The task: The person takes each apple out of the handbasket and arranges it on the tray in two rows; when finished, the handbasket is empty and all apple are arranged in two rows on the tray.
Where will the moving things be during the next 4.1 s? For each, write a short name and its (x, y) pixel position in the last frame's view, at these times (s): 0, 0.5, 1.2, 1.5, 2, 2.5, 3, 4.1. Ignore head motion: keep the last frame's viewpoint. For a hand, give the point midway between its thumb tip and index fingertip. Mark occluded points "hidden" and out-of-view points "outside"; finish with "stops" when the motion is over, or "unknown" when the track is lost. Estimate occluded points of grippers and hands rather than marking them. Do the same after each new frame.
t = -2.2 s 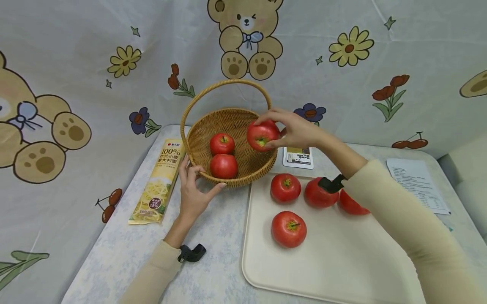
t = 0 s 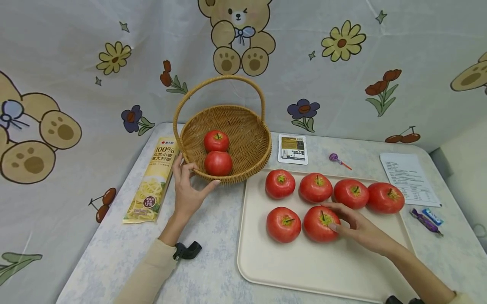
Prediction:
red apple: (216, 141) (216, 141) (216, 141) (216, 141) (216, 141) (215, 142) (216, 143) (225, 133)
right hand: (331, 216) (343, 193) (253, 141) (231, 137) (222, 141) (218, 143) (216, 144) (225, 136)

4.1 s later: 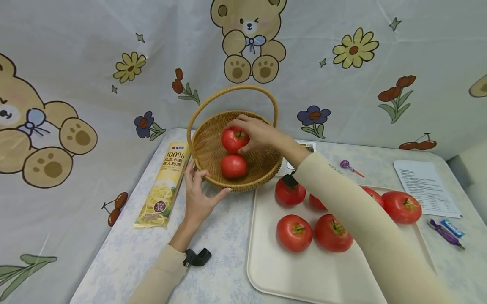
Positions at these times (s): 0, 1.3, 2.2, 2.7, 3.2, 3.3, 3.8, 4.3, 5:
red apple: (235, 139) (391, 223) (398, 246) (388, 253) stops
right hand: (235, 141) (383, 225) (384, 248) (381, 238) (328, 212) (315, 209) (278, 192) (248, 170) (230, 161)

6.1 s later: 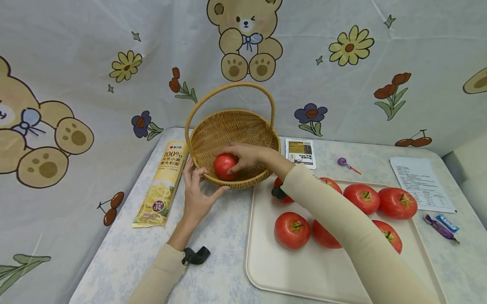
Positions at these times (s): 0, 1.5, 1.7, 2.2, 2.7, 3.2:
red apple: (226, 166) (323, 162) (347, 177) (384, 205) (428, 239) (418, 245)
right hand: (224, 165) (323, 168) (348, 183) (386, 212) (425, 246) (412, 251)

